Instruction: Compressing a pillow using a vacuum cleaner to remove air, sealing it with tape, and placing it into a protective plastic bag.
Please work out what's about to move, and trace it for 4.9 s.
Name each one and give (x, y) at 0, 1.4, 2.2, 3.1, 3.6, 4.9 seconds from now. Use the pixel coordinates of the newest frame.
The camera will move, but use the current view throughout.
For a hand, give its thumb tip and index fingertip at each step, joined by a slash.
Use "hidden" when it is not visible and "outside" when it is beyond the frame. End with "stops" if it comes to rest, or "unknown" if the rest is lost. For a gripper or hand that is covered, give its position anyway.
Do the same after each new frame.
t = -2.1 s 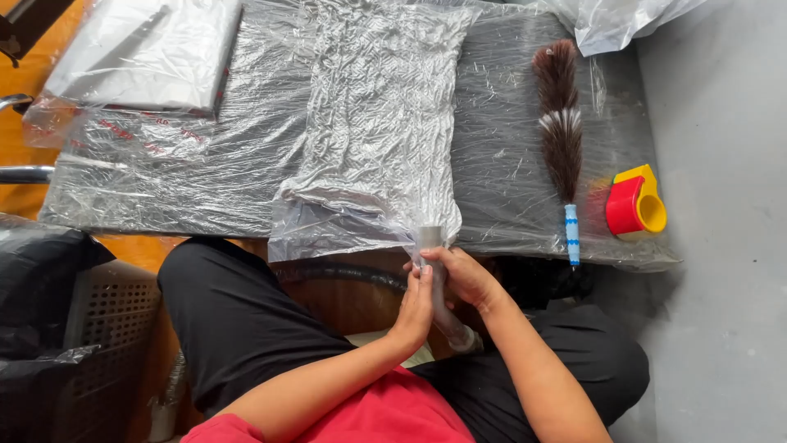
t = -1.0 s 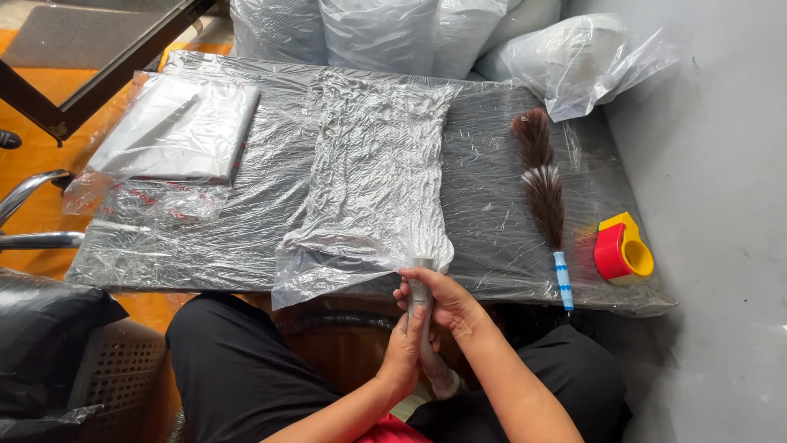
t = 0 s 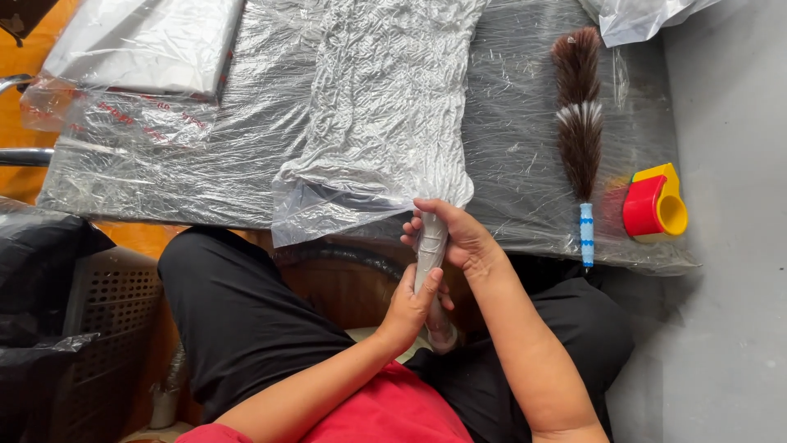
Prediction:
compressed white pillow in clear plastic bag: (387, 105) (403, 92) (475, 50) (478, 102) (460, 98) (455, 114)
gray vacuum hose nozzle: (429, 277) (335, 218) (548, 82) (301, 290) (364, 286) hidden
left hand: (436, 267)/(438, 278) (306, 180)/(329, 204) (581, 123)/(542, 125) (290, 275)/(334, 267) (314, 270)/(339, 278) (305, 263)/(323, 265)
right hand: (419, 197)/(419, 210) (468, 214)/(477, 218) (431, 186)/(438, 203) (410, 183)/(428, 206) (397, 189)/(422, 210) (436, 233)/(425, 218)

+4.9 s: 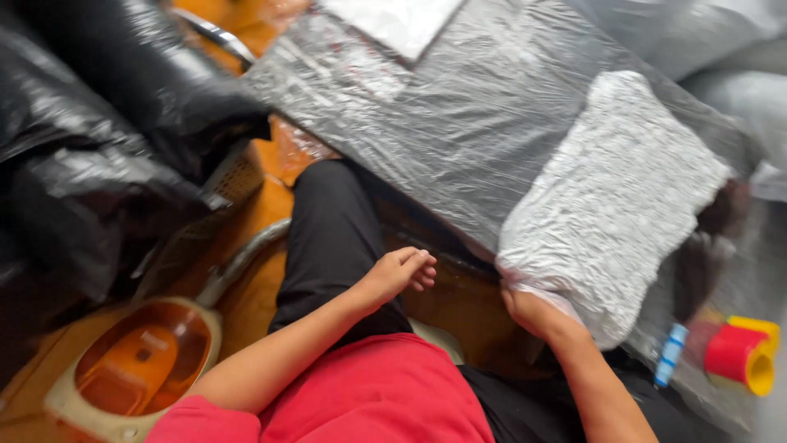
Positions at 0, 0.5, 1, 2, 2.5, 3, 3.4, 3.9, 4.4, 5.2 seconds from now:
compressed white pillow in clear plastic bag: (609, 203) (525, 249) (526, 243) (625, 235) (641, 230) (647, 66) (591, 169) stops
left hand: (423, 254)/(431, 264) (78, 383)/(72, 398) outside (593, 206)/(547, 190) (636, 188)/(609, 175) (685, 134)/(684, 103) (621, 266)/(604, 207) (598, 267)/(604, 219) (534, 241)/(565, 232) (570, 284)/(556, 280)
right hand: (528, 291)/(525, 273) (499, 298)/(496, 290) (491, 281)/(494, 270) (513, 317)/(510, 316) (539, 316)/(533, 314) (575, 268)/(572, 283) (554, 284)/(547, 295) (561, 296)/(558, 309) (564, 285)/(563, 299) (558, 292)/(560, 298)

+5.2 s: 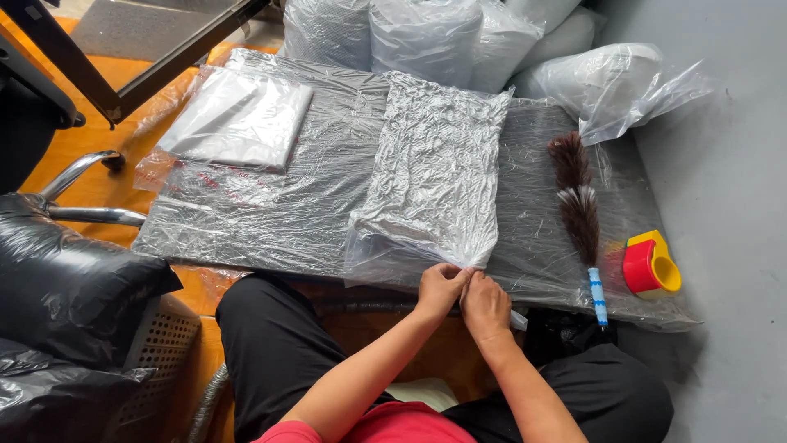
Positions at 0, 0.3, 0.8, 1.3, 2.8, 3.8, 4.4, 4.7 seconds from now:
left hand: (473, 270)/(465, 272) (475, 269)/(467, 272) (483, 269)/(473, 272) (480, 276)/(484, 283) (463, 283)/(463, 285) (461, 278)/(456, 272) (451, 281)/(451, 272) (448, 286)/(448, 278)
right hand: (469, 282)/(475, 285) (473, 287)/(479, 283) (480, 285)/(481, 281) (478, 299)/(477, 286) (621, 284)/(633, 274) (341, 258)/(358, 239) (324, 256)/(346, 224) (342, 268)/(355, 242)

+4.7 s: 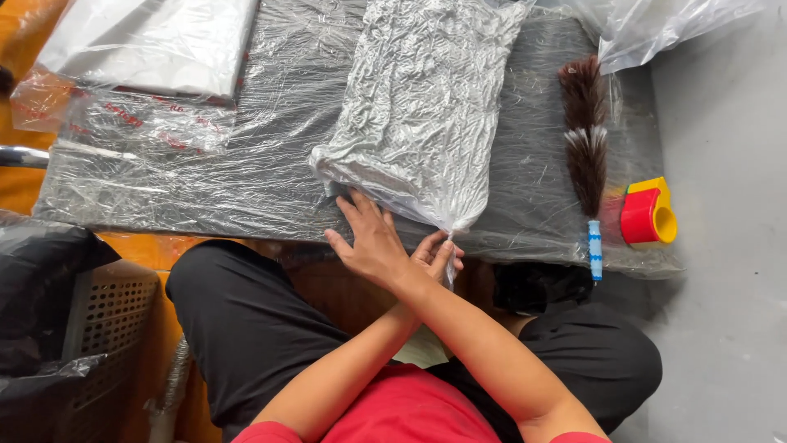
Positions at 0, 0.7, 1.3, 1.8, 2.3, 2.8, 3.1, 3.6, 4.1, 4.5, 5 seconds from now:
compressed white pillow in clear plastic bag: (422, 105) (429, 111) (434, 108) (441, 111) (439, 114) (431, 123) (429, 124) (425, 127) stops
red and yellow tape dispenser: (647, 213) (647, 213) (647, 213) (651, 218) (677, 212) (569, 277) (536, 282) (502, 280) stops
left hand: (445, 245)/(444, 234) (443, 252)/(442, 242) (452, 252)/(458, 254) (454, 254)/(460, 255) (451, 252)/(458, 257) (457, 255)/(464, 260) (452, 255)/(462, 257) (442, 253)/(462, 256) (449, 254)/(460, 261) (456, 255)/(463, 263) (459, 255)/(465, 263)
right hand: (328, 236)/(341, 201) (331, 240)/(349, 201) (663, 199)/(684, 195) (641, 223)/(665, 230) (678, 223)/(687, 229) (617, 280)/(594, 268) (572, 287)/(552, 273) (529, 281)/(520, 279) stops

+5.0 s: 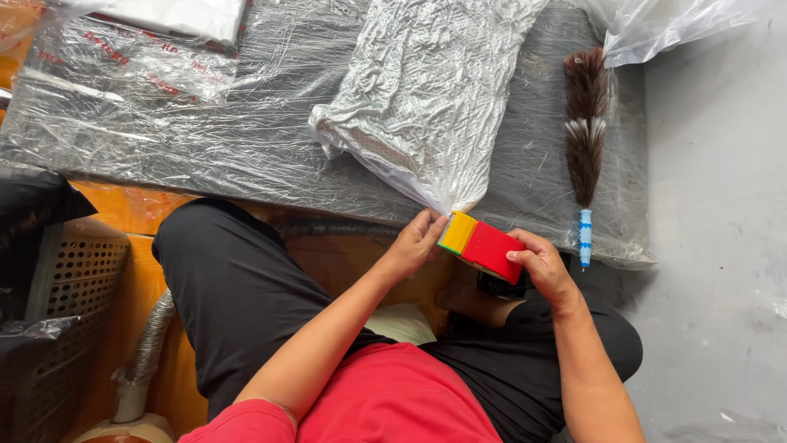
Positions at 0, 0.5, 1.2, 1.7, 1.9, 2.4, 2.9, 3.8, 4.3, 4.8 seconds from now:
compressed white pillow in clear plastic bag: (425, 84) (428, 87) (425, 91) (423, 94) (424, 99) (422, 98) (427, 102) (439, 100) (456, 95) (444, 92)
red and yellow tape dispenser: (483, 246) (482, 250) (502, 265) (518, 280) (514, 282) (508, 286) (490, 284) (465, 282) (461, 303) (642, 225)
strip of clear tape: hidden hidden (452, 234) (456, 243) (456, 244) (453, 244) (449, 246) hidden hidden (454, 252)
left hand: (442, 221)/(446, 229) (445, 222)/(444, 230) (443, 222)/(444, 232) (439, 222)/(440, 231) (441, 223)/(441, 232) (441, 223)/(439, 232) (444, 224)/(439, 233) (443, 237)/(432, 241) (451, 238)/(440, 242) (446, 230)/(438, 235)
right hand: (505, 253)/(497, 250) (502, 258)/(498, 257) (514, 274)/(516, 273) (531, 290)/(535, 287) (524, 292)/(531, 291) (517, 298)/(525, 296) (494, 290)/(510, 297) (461, 270)/(478, 285) (454, 294)/(469, 302) (649, 240)/(658, 244)

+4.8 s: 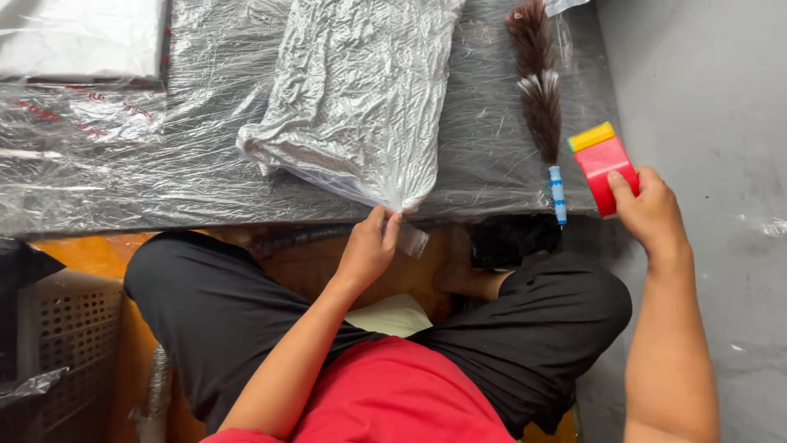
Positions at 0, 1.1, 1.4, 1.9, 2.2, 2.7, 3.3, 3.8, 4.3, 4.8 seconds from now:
compressed white pillow in clear plastic bag: (360, 86) (355, 86) (356, 87) (354, 85) (354, 87) (354, 88) (352, 91) (343, 79) (337, 101) (348, 112)
red and yellow tape dispenser: (604, 167) (582, 135) stops
strip of clear tape: (412, 240) (401, 231) (402, 229) (398, 227) (387, 227) (369, 225) (356, 219) (360, 217) (394, 233) (408, 238)
left hand: (398, 220)/(394, 227) (389, 216)/(392, 227) (389, 217)/(388, 228) (386, 217)/(387, 232) (382, 227)/(384, 230) (373, 226)/(376, 234) (373, 229)/(369, 231) (372, 229)/(367, 229) (385, 239)/(378, 229) (392, 247)/(392, 234)
right hand: (614, 181)/(626, 183) (406, 226)/(405, 227) (415, 232)/(410, 230) (402, 225)/(396, 220) (378, 222)/(375, 216) (353, 217)/(348, 214) (384, 231)/(388, 235) (358, 219)/(357, 216) (411, 239)/(402, 233) (417, 235)/(422, 223)

